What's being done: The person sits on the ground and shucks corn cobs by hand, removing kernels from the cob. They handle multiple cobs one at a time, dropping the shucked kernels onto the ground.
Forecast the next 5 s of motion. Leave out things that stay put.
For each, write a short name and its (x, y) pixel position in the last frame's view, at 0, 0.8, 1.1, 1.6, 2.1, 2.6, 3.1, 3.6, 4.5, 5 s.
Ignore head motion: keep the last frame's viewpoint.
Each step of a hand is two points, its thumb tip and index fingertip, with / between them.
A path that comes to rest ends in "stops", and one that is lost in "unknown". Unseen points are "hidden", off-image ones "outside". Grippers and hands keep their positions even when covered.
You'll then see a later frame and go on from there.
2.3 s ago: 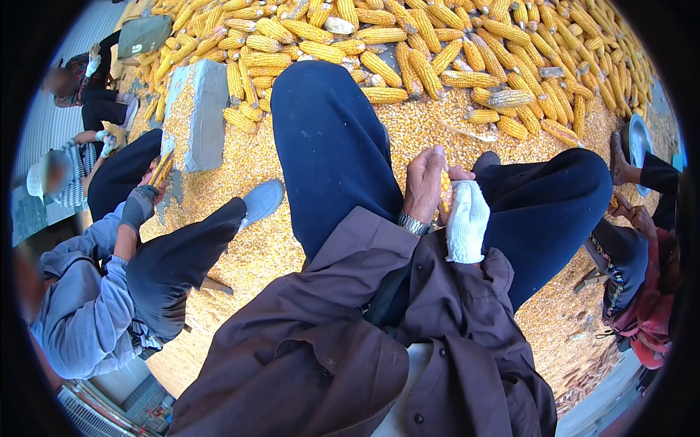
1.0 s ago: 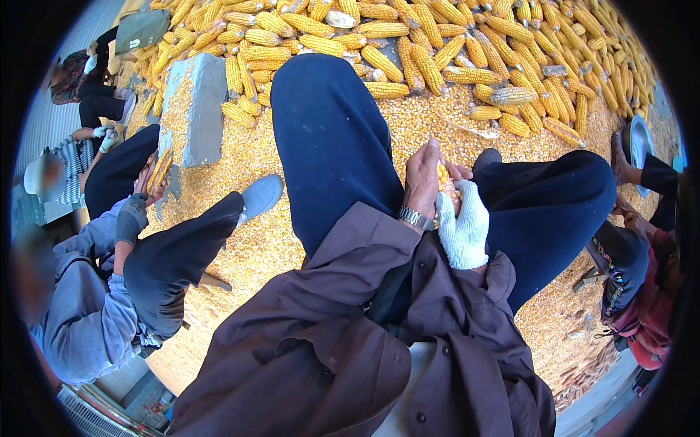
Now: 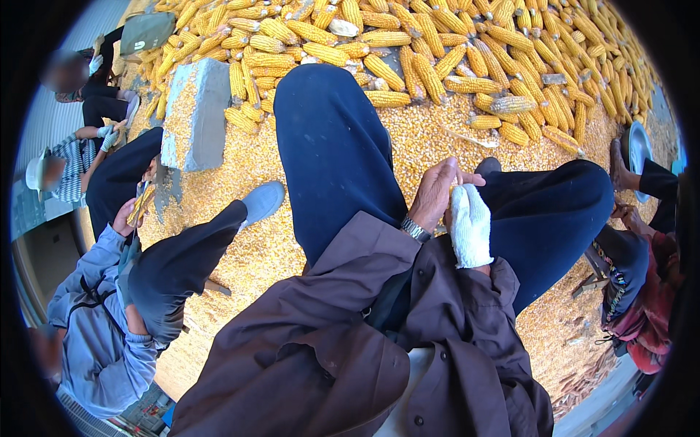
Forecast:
small partly shelled corn cob: (450, 205) hidden hidden (454, 189) (467, 198) (469, 201) (468, 200) (446, 195) (445, 188) (448, 195)
left hand: (449, 155)/(459, 180) (461, 167)/(470, 185) (461, 166)/(471, 180) (449, 151)/(470, 174) (464, 169)/(475, 170) (471, 173)/(473, 176) (463, 171)/(461, 188) (444, 180)/(442, 170) (442, 169)/(442, 178) (446, 166)/(454, 181)
right hand: (457, 191)/(454, 194) (459, 190)/(456, 194) (462, 184)/(454, 185) (454, 197)/(458, 188) (482, 190)/(469, 183) (483, 188)/(465, 177) (483, 191)/(465, 186) (465, 189)/(452, 185) (452, 194)/(454, 180) (446, 195)/(455, 185)

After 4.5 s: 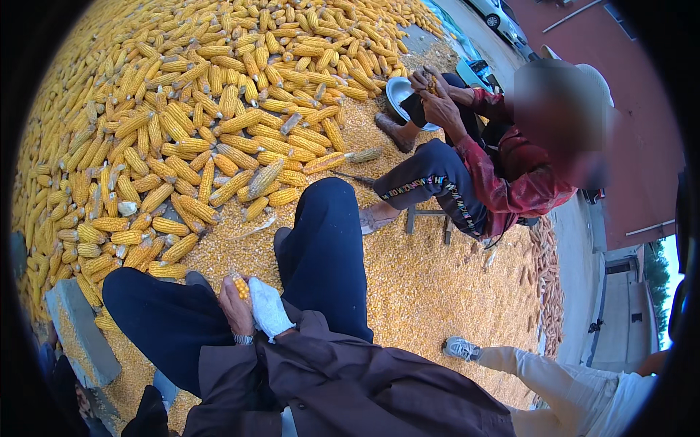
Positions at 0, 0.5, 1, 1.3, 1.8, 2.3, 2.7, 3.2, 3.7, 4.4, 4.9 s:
small partly shelled corn cob: (241, 290) (245, 293) (249, 290) (250, 280) (248, 277) stops
left hand: (226, 280)/(236, 284) (225, 277)/(241, 281) (221, 272)/(245, 269) (239, 277)/(247, 273) (231, 280)/(248, 281) (228, 278)/(235, 272) (237, 279)/(244, 275) (232, 279)/(246, 268) (235, 280)/(245, 272) (236, 277)/(244, 264) (238, 277)/(242, 262)
right hand: (247, 289)/(245, 279) (245, 294)/(246, 282) (253, 277)/(249, 286) (254, 275)/(255, 280) (254, 280)/(256, 276) (251, 281)/(254, 276) (252, 278)/(256, 274) (249, 271)/(249, 271) (247, 266)/(248, 260) (244, 270)/(244, 253) (246, 260)/(242, 251)

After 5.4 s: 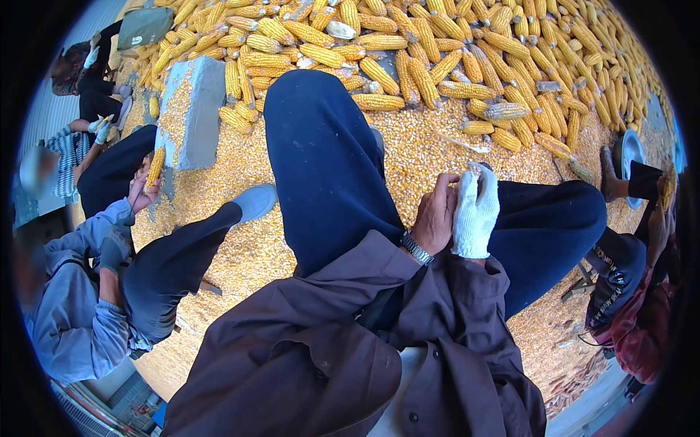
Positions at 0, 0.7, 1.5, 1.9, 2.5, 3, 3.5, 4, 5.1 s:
small partly shelled corn cob: (462, 190) (463, 201) (459, 191) (473, 211) (577, 272) hidden hidden hidden hidden
left hand: (460, 185)/(459, 180) (457, 183)/(458, 196) (447, 176)/(458, 193) (472, 188)/(477, 210) (573, 245)/(563, 248) (563, 248)/(557, 249) (515, 225)/(509, 226) (467, 202)/(465, 207) (469, 196)/(468, 203)
right hand: (473, 174)/(477, 168) (480, 179)/(481, 171) (475, 187)/(483, 167) (496, 198)/(499, 191) (591, 284)/(589, 277) (553, 393)/(551, 387) (512, 252)/(512, 247) (537, 192)/(544, 184) (539, 151)/(549, 143)

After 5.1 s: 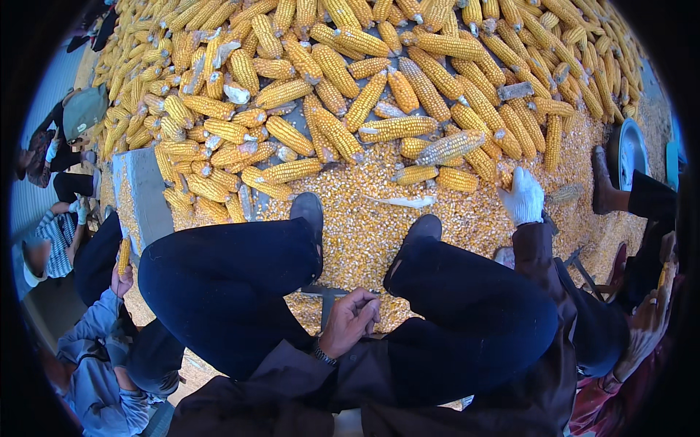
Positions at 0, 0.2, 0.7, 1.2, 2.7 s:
long yellow corn cob with a stripped row: (506, 177) (510, 181) (395, 306) (365, 331) (361, 338)
left hand: (376, 302)/(378, 305) (375, 301)/(376, 299) (402, 351)/(364, 291) (374, 354)/(367, 309) (354, 325)/(372, 305)
right hand: (504, 187)/(517, 176) (505, 179)/(523, 167) (388, 300)/(418, 283) (405, 289)/(394, 266) (381, 323)/(386, 298)

